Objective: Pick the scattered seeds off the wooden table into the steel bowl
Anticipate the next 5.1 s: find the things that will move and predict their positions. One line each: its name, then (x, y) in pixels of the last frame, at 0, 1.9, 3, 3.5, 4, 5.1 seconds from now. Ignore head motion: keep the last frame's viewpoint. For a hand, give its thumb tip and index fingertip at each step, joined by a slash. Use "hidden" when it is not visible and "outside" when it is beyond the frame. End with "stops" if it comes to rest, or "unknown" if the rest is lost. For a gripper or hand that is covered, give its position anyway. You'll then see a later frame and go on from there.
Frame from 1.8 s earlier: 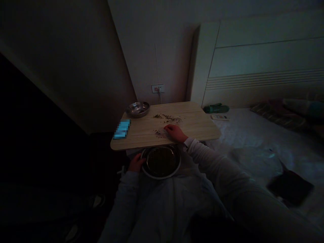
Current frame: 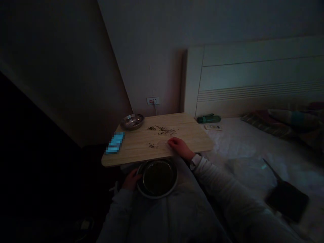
right hand: (168, 143)/(168, 145) (169, 139)/(164, 138) (170, 141)/(166, 140) (171, 142)/(167, 141) (172, 146)/(166, 145) (171, 144)/(167, 142)

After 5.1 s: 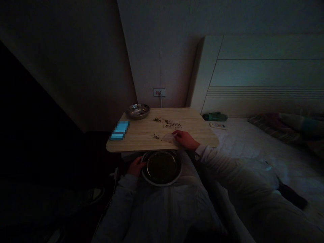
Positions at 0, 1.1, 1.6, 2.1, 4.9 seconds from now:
clear plastic scraper: (169, 137) (165, 143) (164, 140) (169, 136) (166, 133)
right hand: (176, 136)/(172, 134) (173, 141)/(167, 140) (171, 139)/(167, 137) (175, 136)/(173, 134) (171, 134)/(169, 132)

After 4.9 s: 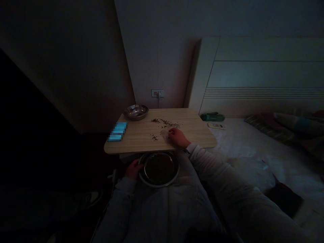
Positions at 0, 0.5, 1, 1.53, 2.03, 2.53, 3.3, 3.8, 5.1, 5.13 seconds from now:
clear plastic scraper: (165, 134) (164, 134) (173, 131) (164, 130) (164, 137) (161, 142) (159, 138) (157, 139) stops
right hand: (170, 135)/(168, 132) (169, 135)/(167, 133) (177, 132)/(176, 131) (172, 130)/(168, 128) (170, 134)/(167, 133) (168, 139)/(163, 138) (165, 136)/(161, 134) (163, 137)/(159, 135) (163, 139)/(159, 137) (163, 139)/(159, 137)

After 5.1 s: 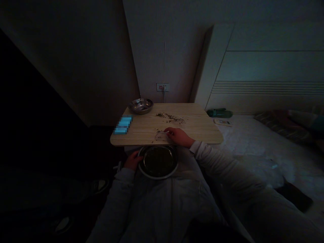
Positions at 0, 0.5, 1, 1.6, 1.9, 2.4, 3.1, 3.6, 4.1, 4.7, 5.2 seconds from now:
steel bowl of green seeds: (158, 161) (157, 161) (164, 161) (165, 160) (162, 161) stops
clear plastic scraper: (161, 135) (155, 139) (163, 132) (167, 133) (164, 134) (161, 136) (165, 132) (165, 133) (165, 134) (168, 130) (163, 135)
left hand: (142, 156)/(142, 152) (141, 156)/(141, 153) (148, 158)/(149, 153) (150, 163)/(149, 152) (149, 166)/(148, 156) (149, 161)/(152, 158) (152, 162)/(156, 156) (150, 162)/(155, 156) (149, 161)/(154, 156) (149, 163)/(152, 155) (151, 166)/(152, 157)
right hand: (168, 134)/(164, 132) (162, 137)/(157, 136) (171, 131)/(167, 129) (173, 132)/(169, 129) (171, 133)/(167, 131) (166, 135)/(163, 133) (172, 130)/(168, 128) (172, 130)/(168, 129) (170, 131)/(167, 130) (173, 128)/(171, 128) (166, 136)/(168, 134)

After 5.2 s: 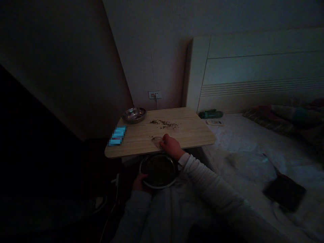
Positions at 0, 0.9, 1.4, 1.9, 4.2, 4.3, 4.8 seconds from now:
clear plastic scraper: (157, 142) (178, 122) (170, 121) (165, 117) (152, 138) (152, 139) (157, 141)
scattered green seeds: (164, 124) (164, 124) (161, 123) (159, 124) (153, 142) (153, 143) (159, 146)
left hand: (148, 175)/(149, 165) (150, 175)/(150, 169) (148, 176)/(148, 169) (146, 176)/(147, 170) (142, 176)/(142, 170) stops
right hand: (160, 142)/(162, 140) (180, 121)/(181, 121) (171, 123)/(171, 121) (167, 117)/(167, 117) (161, 138)/(152, 138) (161, 138)/(152, 139) (165, 138)/(158, 141)

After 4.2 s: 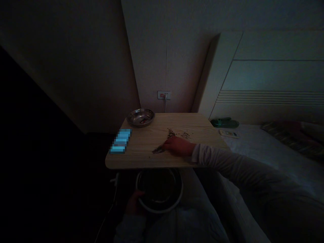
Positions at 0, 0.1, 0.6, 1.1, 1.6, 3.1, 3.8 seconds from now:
clear plastic scraper: (159, 148) (160, 149) (165, 153) (164, 146) (146, 139) (160, 147) (159, 149)
scattered green seeds: (159, 151) (160, 152) (165, 156) (172, 134) stops
right hand: (169, 149)/(159, 148) (170, 150)/(160, 149) (175, 151)/(166, 153) (172, 145)/(166, 146) (153, 141)/(150, 139) (166, 153)/(164, 152) (165, 155)/(164, 154)

